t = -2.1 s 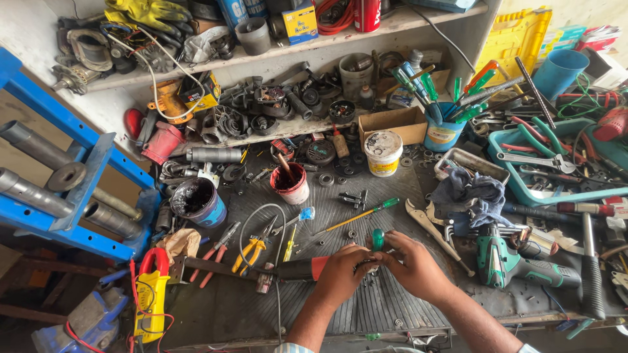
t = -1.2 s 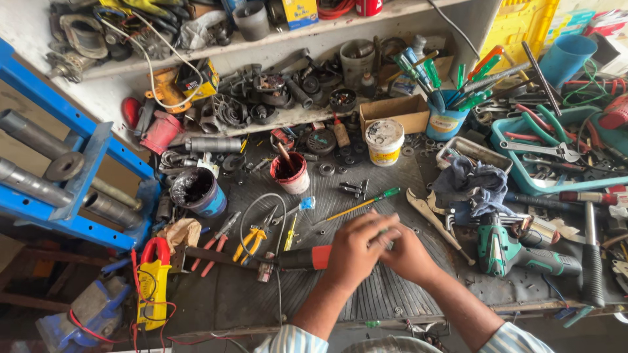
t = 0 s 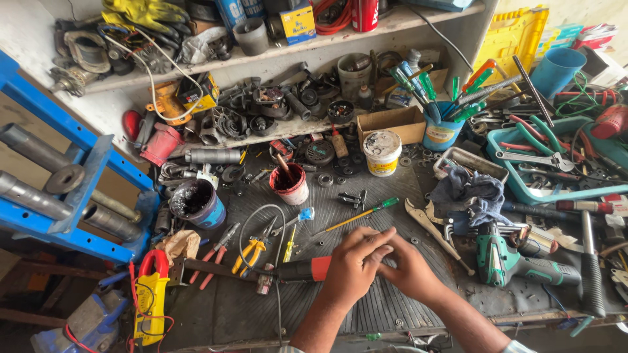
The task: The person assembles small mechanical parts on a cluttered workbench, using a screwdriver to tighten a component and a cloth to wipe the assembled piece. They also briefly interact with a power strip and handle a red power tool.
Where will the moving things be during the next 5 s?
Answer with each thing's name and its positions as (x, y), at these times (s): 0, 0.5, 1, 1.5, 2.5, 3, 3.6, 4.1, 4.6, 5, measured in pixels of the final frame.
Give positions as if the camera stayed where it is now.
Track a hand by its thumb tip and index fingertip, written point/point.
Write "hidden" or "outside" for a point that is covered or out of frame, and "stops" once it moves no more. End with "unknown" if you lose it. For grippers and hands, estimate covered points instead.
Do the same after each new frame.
green-handled screwdriver: (381, 250) (381, 245) (383, 251) (379, 246) (384, 248) (380, 246) (377, 261) (361, 255) (362, 250) (364, 250)
red and black angle grinder: (319, 269) (319, 270) (320, 271) (318, 269) (320, 267) (320, 266) (315, 268) (313, 261) (315, 256) (316, 253)
left hand: (391, 248)/(396, 228) (383, 249)/(391, 226) (390, 253)/(400, 239) (382, 244)/(391, 223) (396, 259)/(399, 236) (397, 252)/(395, 227) (378, 274)/(374, 254) (377, 264)/(373, 257) (372, 262)/(366, 252) (373, 263)/(367, 242)
right hand: (377, 265)/(375, 240) (378, 261)/(375, 246) (376, 265)/(383, 247) (376, 262)/(373, 245) (381, 258)/(382, 247) (385, 259)/(382, 247) (366, 242)/(359, 254) (367, 235)/(380, 252) (358, 230)/(373, 253) (370, 238)/(381, 244)

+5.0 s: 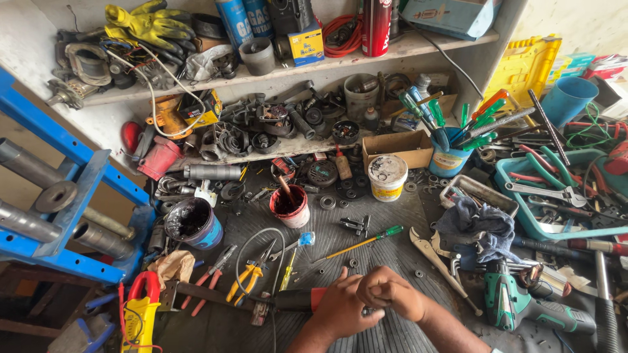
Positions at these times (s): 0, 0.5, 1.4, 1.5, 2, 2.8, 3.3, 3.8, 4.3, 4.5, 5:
green-handled screwdriver: (371, 306) (369, 301) (359, 299) (356, 294) (347, 270) (348, 277) (336, 274) (348, 268) stops
red and black angle grinder: (318, 299) (317, 295) (313, 305) (309, 308) (303, 306) (303, 300) (306, 295) (309, 290) stops
left hand: (379, 314)/(373, 290) (375, 310)/(369, 298) (371, 315)/(370, 301) (370, 309)/(371, 298) (353, 287)/(352, 278) (351, 292)/(351, 278) (355, 288)/(350, 284) (355, 282)/(353, 278) (345, 288)/(350, 281) (351, 285)/(352, 282) (351, 280)/(350, 274)
right hand: (378, 294)/(389, 299) (379, 274)/(377, 294) (361, 279)/(365, 295) (357, 272)/(359, 288) (345, 249)/(350, 267) (347, 261)/(352, 278) (334, 273)/(344, 278) (347, 241)/(354, 268) (352, 248)/(343, 263) (356, 247)/(346, 261) (348, 239)/(346, 261)

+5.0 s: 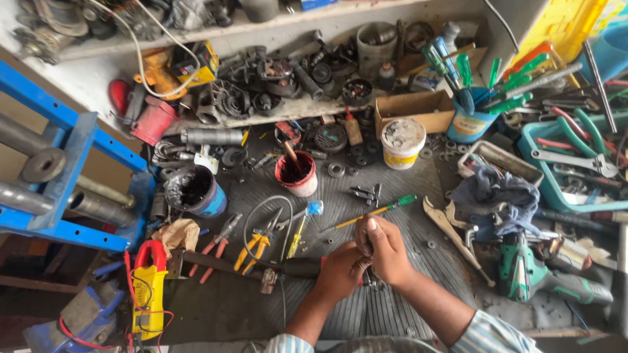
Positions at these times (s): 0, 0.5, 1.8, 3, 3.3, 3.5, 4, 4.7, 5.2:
green-handled screwdriver: (369, 247) (374, 265) (387, 292) (379, 280) hidden hidden hidden hidden (394, 250)
red and black angle grinder: (324, 268) (324, 275) (327, 297) (325, 294) (333, 282) (336, 277) (338, 267) (341, 274) (346, 278)
left hand: (370, 261)/(369, 254) (375, 281)/(373, 273) (407, 316)/(397, 287) (385, 278)/(393, 265) (379, 274)/(364, 264) (390, 272)/(387, 276) (393, 261)/(392, 271) (385, 244)/(386, 251) (396, 241)/(397, 249)
right hand: (372, 221)/(367, 244) (373, 251)/(374, 270) (368, 293)/(386, 273) (393, 290)/(406, 275) (332, 300)/(327, 275) (317, 283)/(317, 250) (308, 277)/(311, 238) (312, 279)/(311, 245) (311, 280)/(314, 246)

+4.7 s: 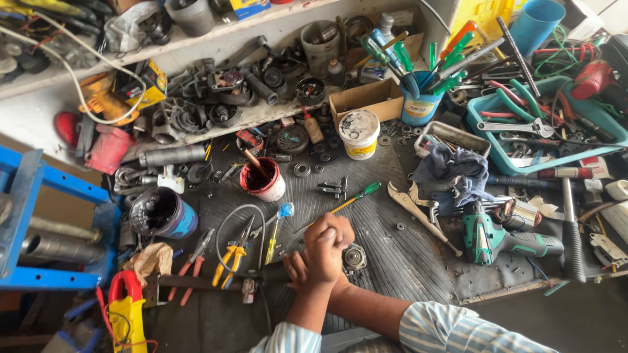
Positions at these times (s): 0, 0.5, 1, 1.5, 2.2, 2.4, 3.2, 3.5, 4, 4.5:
green-handled screwdriver: hidden (342, 235) (336, 227) (336, 227) (336, 227) (337, 228) hidden hidden hidden (350, 200)
red and black angle grinder: (302, 270) (304, 272) (303, 271) (303, 270) (304, 271) (303, 272) (308, 269) (304, 267) (305, 269) (331, 261)
left hand: (333, 234)/(336, 241) (345, 229)/(348, 237) (328, 208)/(333, 214) (323, 203)/(329, 210) (324, 202)/(328, 209) (325, 203)/(330, 210) (357, 230)/(364, 240) (362, 218)/(358, 237) (359, 225)/(356, 237) (366, 209)/(354, 182)
right hand: (277, 280)/(271, 247) (275, 281)/(271, 247) (283, 286)/(279, 253) (284, 286)/(280, 253) (284, 286)/(281, 253) (285, 285)/(280, 253) (288, 280)/(284, 244) (287, 274)/(282, 245) (284, 281)/(278, 249) (310, 286)/(298, 268)

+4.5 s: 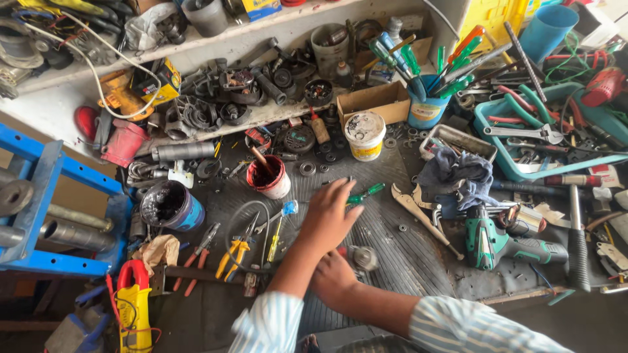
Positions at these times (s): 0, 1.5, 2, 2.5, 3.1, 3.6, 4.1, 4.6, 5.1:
green-handled screwdriver: (353, 200) (340, 200) stops
red and black angle grinder: (332, 258) (398, 271) (398, 271) (398, 271) (398, 271) (398, 271) (398, 271) (418, 277) (429, 280)
grey power cord: (260, 203) outside outside outside outside (575, 328) outside outside outside
left hand: (363, 204)/(353, 177) outside outside outside outside outside (458, 330)/(437, 280) (478, 322)/(447, 278) (464, 317)/(432, 283)
right hand: (308, 278)/(298, 261) outside outside outside outside outside outside outside outside

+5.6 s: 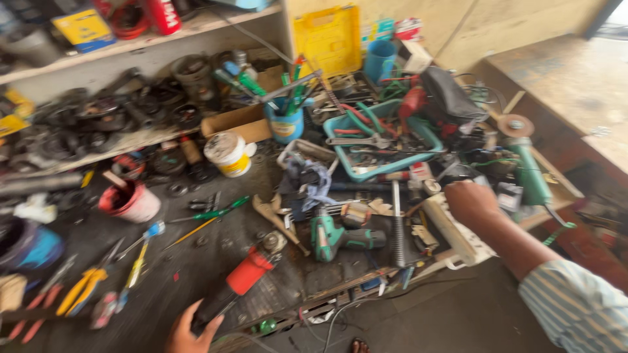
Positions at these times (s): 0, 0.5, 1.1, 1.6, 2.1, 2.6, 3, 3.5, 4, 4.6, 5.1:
red and black angle grinder: (243, 277) (231, 286) (229, 286) (231, 286) (256, 270) (258, 269) (256, 270) (241, 277) (324, 292) (383, 264) (377, 261)
grey power cord: (392, 297) (337, 319) (335, 319) (345, 317) (423, 297) (422, 297) (413, 312) (347, 322) (375, 322) (443, 297) (434, 287)
left hand: (228, 307)/(209, 286) (210, 336)/(182, 301) (190, 332)/(182, 303) (208, 316)/(200, 286) (267, 277)/(245, 262) (269, 277)/(247, 262) (267, 278)/(245, 264) (250, 289)/(229, 272) (330, 310)/(320, 279) (387, 281)/(377, 250) (378, 278)/(369, 248)
right hand: (455, 198)/(453, 201) (422, 198)/(431, 200) (421, 198)/(430, 201) (432, 203)/(438, 204) (497, 238)/(500, 235) (496, 238)/(498, 234) (490, 241)/(497, 245) (454, 242)/(461, 243) (481, 238)/(482, 242) (495, 236)/(497, 242) (486, 239)/(486, 234)

